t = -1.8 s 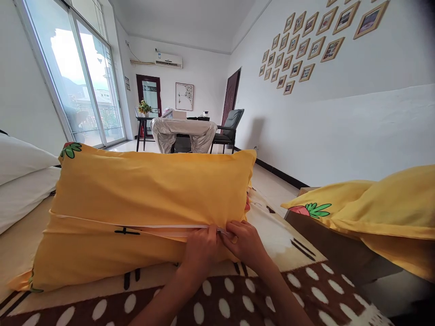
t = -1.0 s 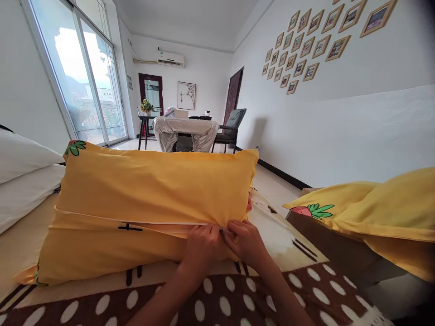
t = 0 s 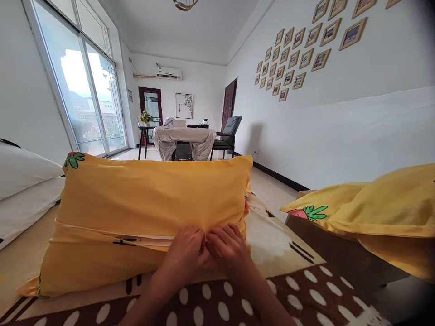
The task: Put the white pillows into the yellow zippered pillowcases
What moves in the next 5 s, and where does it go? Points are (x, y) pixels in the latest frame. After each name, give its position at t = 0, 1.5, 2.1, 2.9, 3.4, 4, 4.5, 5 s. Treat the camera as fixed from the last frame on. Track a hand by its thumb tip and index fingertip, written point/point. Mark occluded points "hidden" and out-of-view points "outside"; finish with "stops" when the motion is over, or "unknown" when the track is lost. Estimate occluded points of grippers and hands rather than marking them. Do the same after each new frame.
pillow in yellow rabbit-print pillowcase: (151, 219) (146, 230) (140, 224) (147, 218) (147, 218) (145, 224) (148, 227) (152, 227)
left hand: (200, 244)/(203, 250) (154, 299)/(167, 294) (141, 283)/(156, 276) (117, 270)/(118, 284) (116, 269)/(119, 280) (96, 279)/(96, 295) (81, 276)/(82, 294) (66, 277)/(75, 286)
right hand: (212, 239)/(208, 241) (193, 282)/(186, 282) (181, 274)/(178, 280) (162, 270)/(153, 280) (148, 266)/(141, 269) (133, 282)/(127, 277) (135, 292)/(123, 287) (86, 280)/(90, 282)

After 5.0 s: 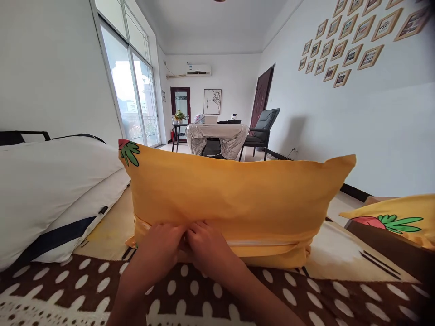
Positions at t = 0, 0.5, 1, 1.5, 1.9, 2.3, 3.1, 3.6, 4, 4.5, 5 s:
left hand: (178, 236)/(181, 244) (176, 222)/(177, 234) (156, 222)/(154, 234) (153, 228)/(151, 235) (151, 237)/(154, 246) (141, 239)/(152, 241) (144, 229)/(144, 239) (142, 227)/(141, 236) (141, 228)/(137, 238) (139, 229)/(135, 242) (143, 238)/(153, 225)
right hand: (186, 242)/(188, 244) (187, 229)/(184, 231) (184, 233)/(177, 227) (187, 238)/(175, 238) (175, 243)/(167, 236) (177, 238)/(168, 236) (176, 237)/(171, 237) (177, 237)/(172, 238) (177, 237)/(172, 240) (176, 238)/(172, 241) (167, 250)/(172, 238)

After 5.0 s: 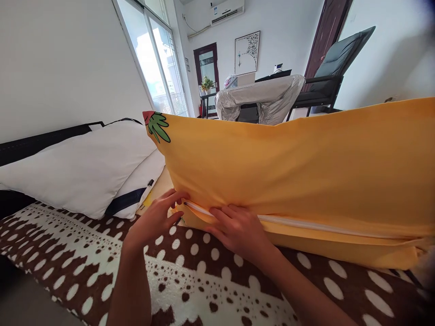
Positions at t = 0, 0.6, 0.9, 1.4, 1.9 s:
left hand: (183, 211)/(191, 200) (187, 203)/(186, 205) (186, 198)/(185, 204) (191, 193)/(189, 204) (191, 191)/(187, 205)
right hand: (208, 225)/(212, 214) (218, 217)/(215, 211) (226, 215)/(225, 218) (230, 206)/(234, 215) (352, 219)/(339, 215)

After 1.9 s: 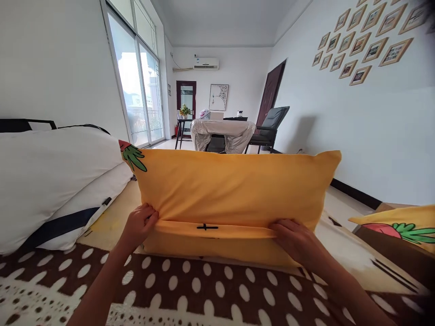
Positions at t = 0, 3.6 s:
pillow in yellow rabbit-print pillowcase: (228, 205) (221, 214)
right hand: (276, 233)/(270, 231) outside

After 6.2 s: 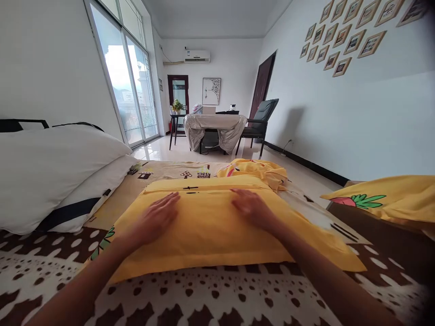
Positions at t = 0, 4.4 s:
pillow in yellow rabbit-print pillowcase: (207, 225) (211, 91)
left hand: (176, 211)/(177, 198) (34, 61)/outside
right hand: (235, 199)/(231, 191) (304, 111)/(316, 91)

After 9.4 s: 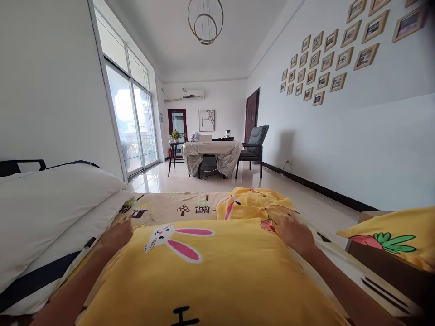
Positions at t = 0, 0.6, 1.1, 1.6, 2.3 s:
pillow in yellow rabbit-print pillowcase: (211, 272) (208, 281) (204, 275) (208, 274) (208, 299)
left hand: (134, 226)/(137, 222) (190, 224)/(188, 230) (159, 226)/(157, 236) (155, 227)/(156, 223) (169, 252)/(173, 235)
right hand: (263, 217)/(262, 217) (211, 224)/(213, 228) (245, 225)/(243, 233) unknown

